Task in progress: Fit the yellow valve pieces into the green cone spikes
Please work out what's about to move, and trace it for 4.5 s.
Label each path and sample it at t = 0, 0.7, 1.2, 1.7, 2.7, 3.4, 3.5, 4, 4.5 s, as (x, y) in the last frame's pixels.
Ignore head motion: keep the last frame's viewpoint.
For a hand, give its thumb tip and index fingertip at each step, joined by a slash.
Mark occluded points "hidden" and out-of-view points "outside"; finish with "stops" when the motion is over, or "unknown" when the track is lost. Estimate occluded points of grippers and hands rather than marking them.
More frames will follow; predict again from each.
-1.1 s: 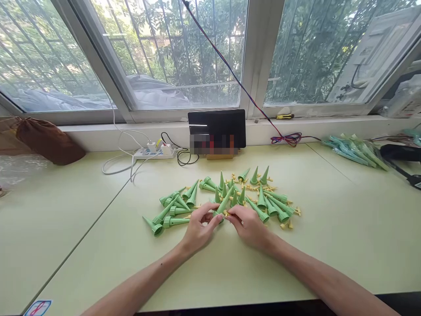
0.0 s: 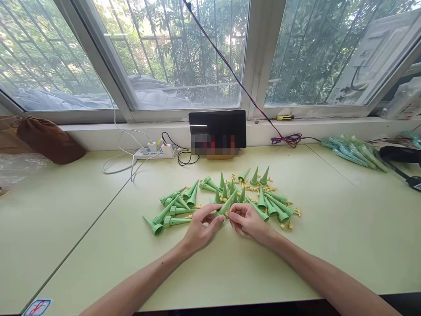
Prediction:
green cone spike: (226, 206) (225, 206) (223, 213) (223, 219) (223, 224) stops
yellow valve piece: (227, 216) (228, 216) (230, 217) (229, 227) (229, 223) stops
left hand: (223, 216)/(226, 209) (223, 216)/(224, 209) (224, 224)/(223, 207) (228, 231)/(226, 229) (220, 216)/(213, 231) (220, 216)/(223, 214) (221, 217)/(224, 217) (219, 216)/(221, 220) (219, 215)/(221, 221)
right hand: (227, 213)/(232, 222) (227, 209)/(232, 222) (239, 200)/(243, 212) (253, 186)/(255, 197) (252, 192)/(252, 197) (229, 215)/(226, 217) (228, 215)/(225, 218) (227, 218)/(224, 217) (229, 215)/(227, 217)

